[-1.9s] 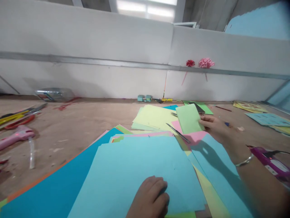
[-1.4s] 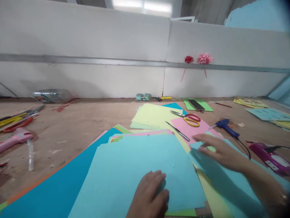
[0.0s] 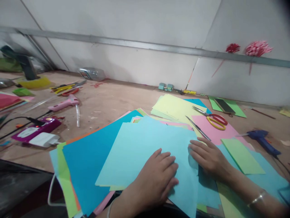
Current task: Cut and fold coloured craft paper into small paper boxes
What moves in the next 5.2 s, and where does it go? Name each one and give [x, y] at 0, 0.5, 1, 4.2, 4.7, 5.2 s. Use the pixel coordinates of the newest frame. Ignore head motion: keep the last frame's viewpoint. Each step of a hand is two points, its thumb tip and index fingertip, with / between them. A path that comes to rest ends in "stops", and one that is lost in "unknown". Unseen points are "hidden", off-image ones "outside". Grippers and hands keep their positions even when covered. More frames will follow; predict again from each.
light blue paper sheet: [163, 151] [166, 156] [170, 177] [173, 160] [171, 161] [170, 154]
left hand: [177, 184]/[179, 167] [152, 191]/[159, 181] unknown
right hand: [197, 154]/[190, 155] [213, 171]/[204, 170] [197, 179]/[194, 184] unknown

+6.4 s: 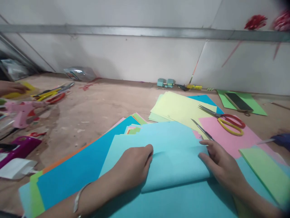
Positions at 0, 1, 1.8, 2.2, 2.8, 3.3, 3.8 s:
left hand: [150, 157]/[149, 161] [147, 149]/[144, 152] [151, 164]/[150, 137] [150, 167]/[154, 161] [148, 173]/[151, 167] [149, 168]/[151, 166] [147, 171]/[148, 167]
right hand: [201, 151]/[200, 145] [201, 155]/[194, 152] [203, 160]/[195, 145] [200, 158]/[196, 140] [199, 160]/[194, 143] stops

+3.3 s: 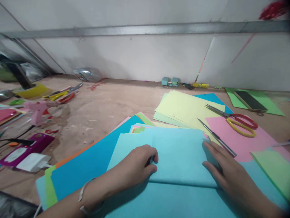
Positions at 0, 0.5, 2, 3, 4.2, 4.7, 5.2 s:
light blue paper sheet: [180, 159] [179, 159] [178, 162] [187, 161] [189, 164] [192, 164] [193, 162]
left hand: [154, 167]/[156, 165] [152, 170]/[153, 167] [150, 171]/[154, 165] [174, 161]/[183, 153] [181, 192]/[190, 148] [180, 191]/[190, 148] [191, 190]/[190, 150]
right hand: [207, 160]/[203, 142] [207, 160]/[202, 144] [207, 162]/[203, 151] [206, 161]/[203, 155] [197, 203]/[191, 200] [240, 200]/[226, 196] [206, 186]/[195, 175]

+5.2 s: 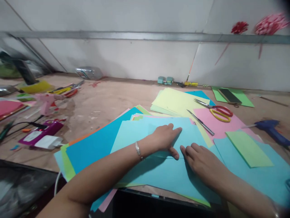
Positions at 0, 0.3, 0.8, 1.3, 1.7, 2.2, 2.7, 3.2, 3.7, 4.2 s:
light blue paper sheet: [181, 139] [169, 140] [169, 140] [173, 138] [182, 144] [181, 139] [179, 144] [177, 146] stops
left hand: [178, 158]/[179, 131] [152, 160]/[158, 128] [149, 168]/[151, 153] [155, 161]/[160, 165] [167, 168]/[169, 166] [166, 161]/[168, 157] [158, 161]/[161, 167] [157, 162]/[161, 167] [165, 179]/[160, 167] [163, 166]/[161, 169]
right hand: [190, 155]/[182, 149] [193, 155]/[182, 147] [194, 156]/[183, 151] [202, 153]/[193, 155] [200, 158]/[193, 163] [202, 157]/[192, 160] [192, 151]/[197, 159] [188, 148]/[197, 156] [187, 148]/[195, 158] [187, 148]/[194, 157]

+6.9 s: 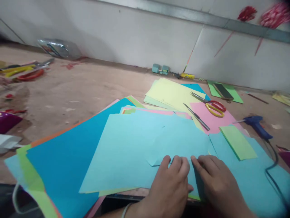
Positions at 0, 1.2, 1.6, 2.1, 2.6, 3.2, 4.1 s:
light blue paper sheet: [179, 142] [182, 142] [188, 149] [198, 161] [189, 144] [180, 139] [183, 140]
left hand: [193, 183]/[188, 163] [165, 160]/[166, 150] [157, 157]/[162, 155] [153, 163]/[161, 161] [155, 155]/[159, 150] [152, 152]/[154, 148] [157, 162]/[167, 153]
right hand: [199, 168]/[191, 158] [200, 167]/[190, 159] [214, 185]/[201, 171] [216, 162]/[204, 157] [205, 150]/[206, 152] [202, 147]/[201, 131] [187, 169]/[178, 154]

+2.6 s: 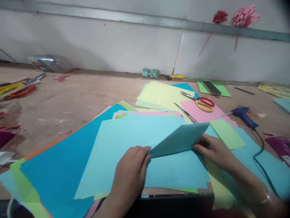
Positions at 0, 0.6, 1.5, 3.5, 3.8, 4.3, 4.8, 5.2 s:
light blue paper sheet: [179, 140] [172, 137] [174, 137] [161, 128] [163, 128] [153, 120] [153, 123] [154, 124]
slim metal craft knife: [186, 113] [186, 113] [186, 113] [186, 113] [187, 109] [187, 107] [187, 119] [186, 121]
left hand: [146, 154]/[151, 149] [145, 152]/[147, 148] [149, 160]/[159, 152] [144, 144]/[144, 128] [145, 140]/[146, 120] [143, 137]/[142, 140] unknown
right hand: [195, 144]/[196, 146] [193, 141]/[191, 127] [179, 164]/[170, 151] unknown

